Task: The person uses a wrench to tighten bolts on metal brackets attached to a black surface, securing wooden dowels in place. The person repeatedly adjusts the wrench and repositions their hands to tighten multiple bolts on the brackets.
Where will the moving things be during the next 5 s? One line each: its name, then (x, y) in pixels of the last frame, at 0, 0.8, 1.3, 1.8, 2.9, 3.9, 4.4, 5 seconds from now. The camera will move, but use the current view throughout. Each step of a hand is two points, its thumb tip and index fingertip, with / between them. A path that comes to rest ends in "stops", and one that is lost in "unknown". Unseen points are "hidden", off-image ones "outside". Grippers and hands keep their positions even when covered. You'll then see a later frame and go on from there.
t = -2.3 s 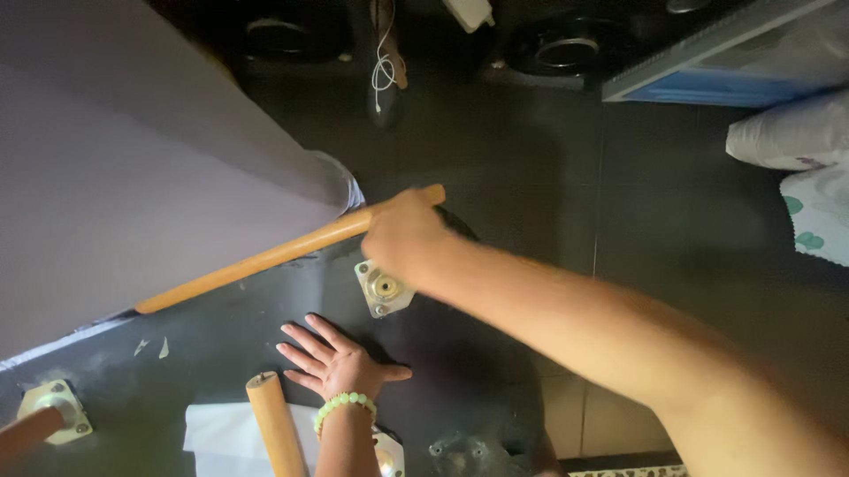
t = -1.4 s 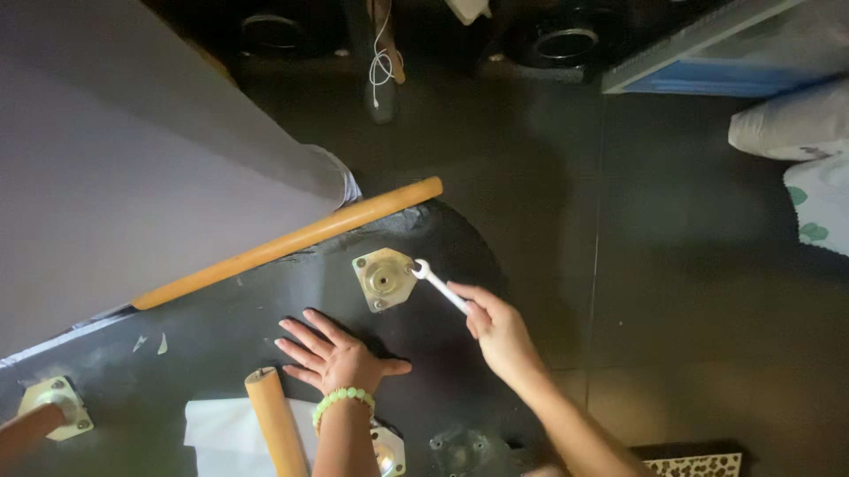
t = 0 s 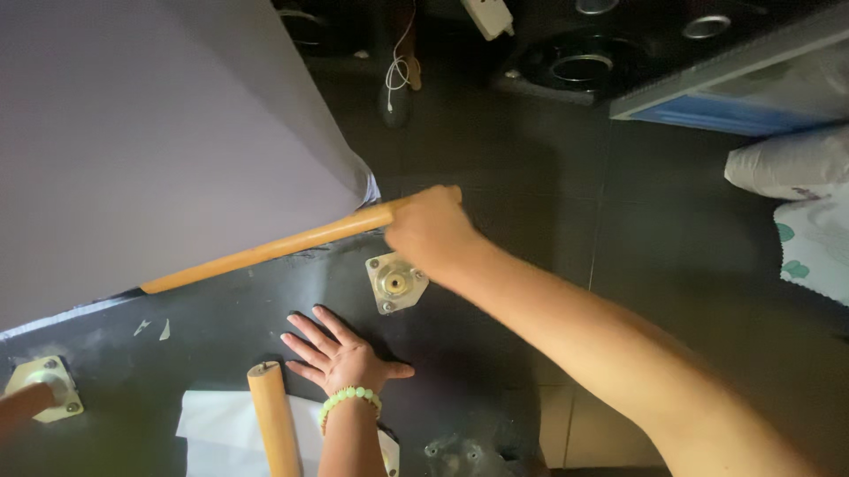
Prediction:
silver open-end wrench: hidden (448, 301) (450, 297) (444, 257) (449, 298) (457, 290) (442, 249) (420, 262)
right hand: (407, 236)/(410, 239) (463, 318)/(454, 299) (462, 304)/(452, 294) (455, 241)/(451, 241) (465, 317)/(461, 300) (474, 299)/(462, 291) (448, 234)/(447, 236) (443, 269)/(428, 264)

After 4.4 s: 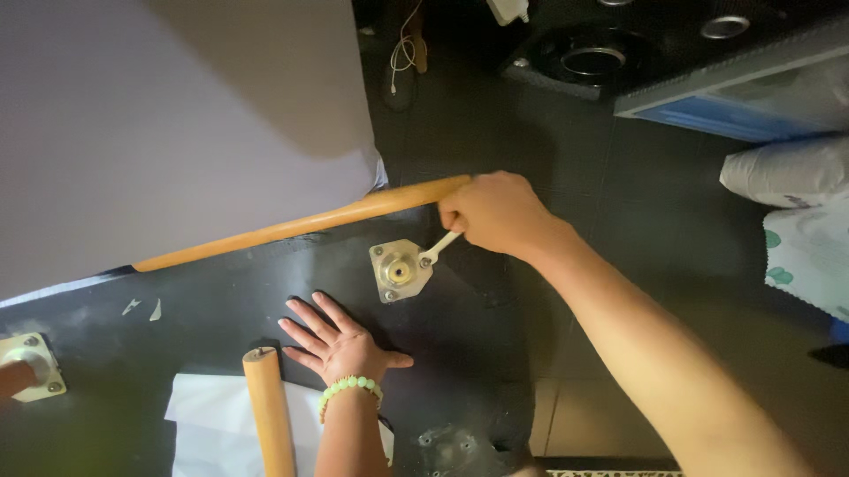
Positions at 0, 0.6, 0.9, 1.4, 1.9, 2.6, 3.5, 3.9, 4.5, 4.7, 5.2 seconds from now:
silver open-end wrench: (451, 237) (431, 250) (463, 294) (450, 291) (448, 290) (465, 259) (464, 291) (461, 291) (465, 298) (459, 292) (457, 287)
right hand: (458, 222)/(456, 225) (454, 258)/(438, 252) (475, 306)/(470, 286) (463, 308)/(457, 290) (459, 310)/(453, 292) (482, 255)/(476, 252) (480, 317)/(476, 287) (468, 313)/(464, 287) (474, 316)/(469, 293) (468, 312)/(464, 290) (463, 304)/(460, 282)

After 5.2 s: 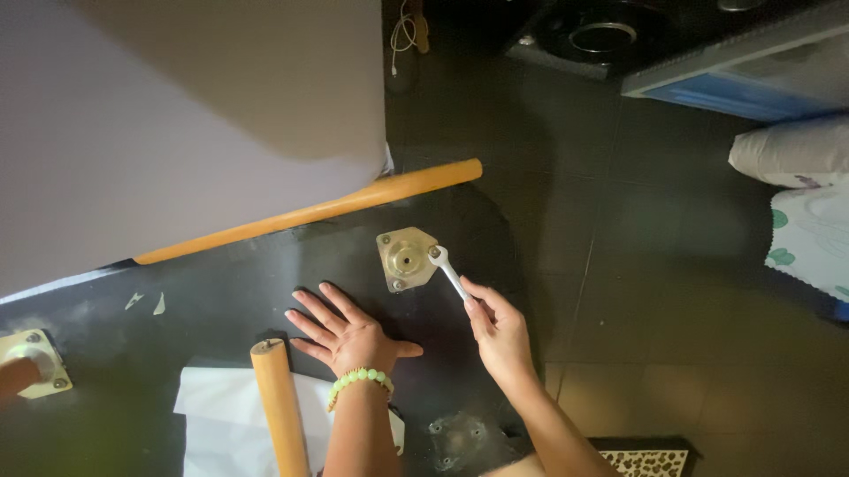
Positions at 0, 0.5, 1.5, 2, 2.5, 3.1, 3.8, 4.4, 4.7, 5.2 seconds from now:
silver open-end wrench: (459, 285) (457, 285) (468, 270) (468, 248) (434, 250) (382, 274) (480, 287) (466, 279) (465, 283) (470, 247)
right hand: (465, 302)/(461, 280) (464, 300)/(457, 280) (482, 280)/(476, 269) (491, 249)/(488, 244) (447, 235)/(441, 228) (386, 276)/(378, 265) (510, 310)/(498, 286) (487, 297)/(473, 273) (484, 307)/(470, 281) (499, 242)/(485, 239)

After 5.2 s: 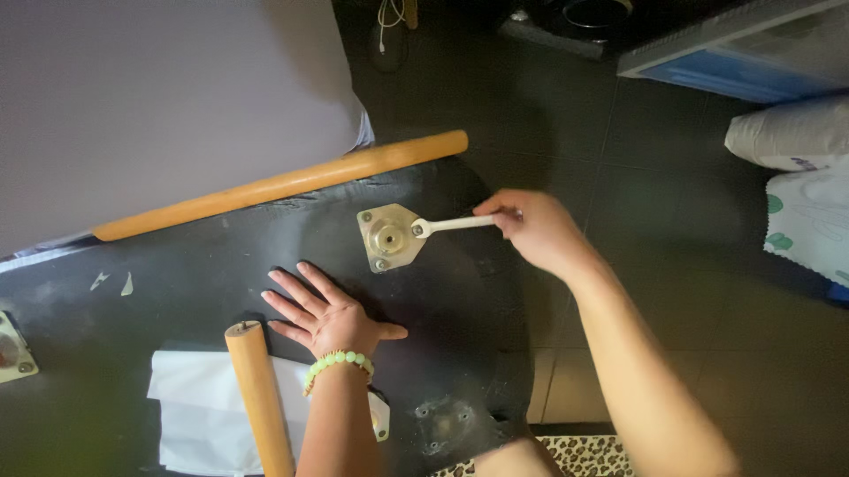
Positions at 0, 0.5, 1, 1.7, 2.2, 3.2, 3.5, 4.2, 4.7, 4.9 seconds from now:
silver open-end wrench: (464, 223) (463, 226) (458, 203) (417, 189) (382, 177) (404, 237) (411, 255) (440, 252) (465, 208) (458, 197)
left hand: (410, 330)/(292, 269) (409, 330)/(293, 268) (410, 330)/(295, 266) (412, 331)/(294, 269) (412, 331)/(297, 264) (295, 323)/(287, 283) (340, 299)/(297, 258) (409, 326)/(290, 265) stops
right hand: (495, 218)/(480, 214) (497, 227)/(484, 219) (501, 191)/(470, 185) (360, 152)/(365, 134) (368, 176)/(366, 163) (361, 294)/(345, 274) (388, 323)/(356, 304) (452, 282)/(439, 260) (510, 187)/(498, 178) (480, 167)/(481, 152)

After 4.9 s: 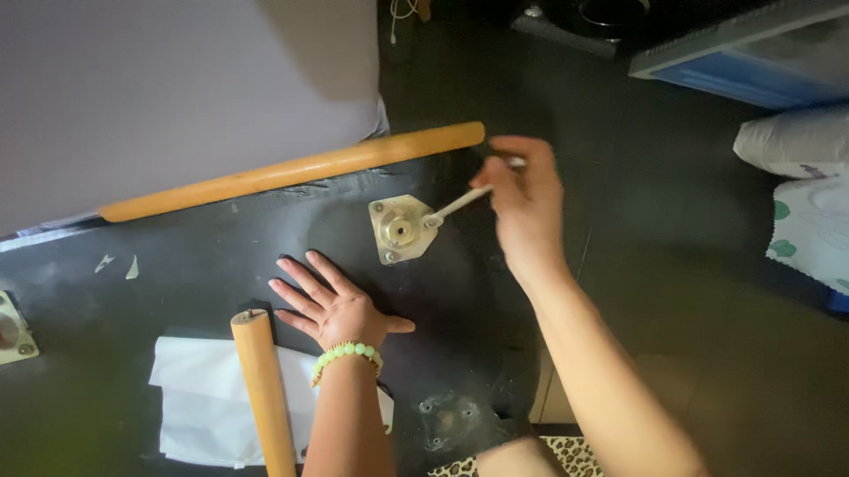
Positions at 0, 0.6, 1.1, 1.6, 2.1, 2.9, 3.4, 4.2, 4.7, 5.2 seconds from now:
silver open-end wrench: (474, 195) (451, 173) (477, 202) (475, 217) (469, 227) (469, 253) (466, 254) (471, 211) (429, 191) (421, 251)
right hand: (496, 165)/(498, 150) (453, 128)/(451, 103) (510, 178)/(504, 171) (502, 207)/(495, 195) (513, 224)/(509, 225) (485, 272)/(494, 271) (479, 272)/(490, 273) (491, 207)/(492, 203) (425, 171)/(414, 168) (460, 247)/(439, 236)

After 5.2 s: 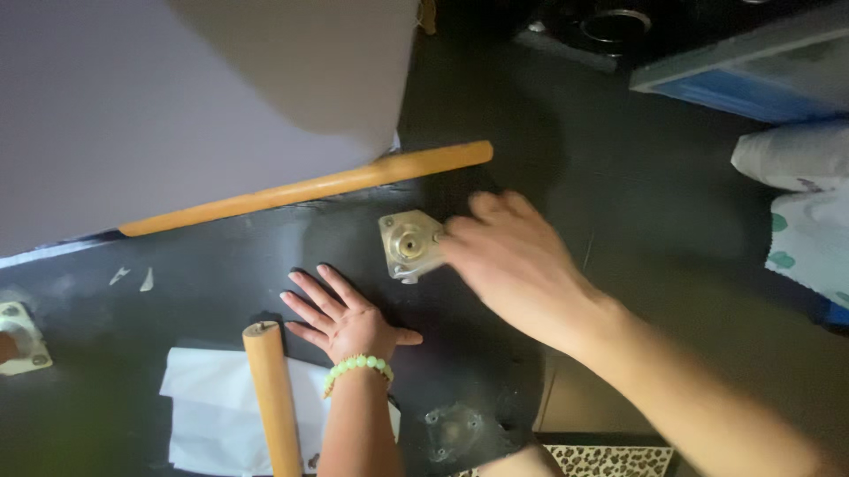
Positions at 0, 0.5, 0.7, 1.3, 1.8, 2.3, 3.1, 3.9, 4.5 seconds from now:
silver open-end wrench: (439, 261) (475, 265) (478, 273) (478, 268) (473, 264) (483, 230) (475, 202) (467, 267) (476, 246)
right hand: (477, 258)/(457, 247) (495, 281)/(493, 266) (498, 289)/(495, 275) (495, 283)/(492, 268) (488, 279)/(485, 265) (507, 223)/(498, 226) (498, 193)/(486, 187) (481, 282)/(469, 288) (495, 253)/(489, 257)

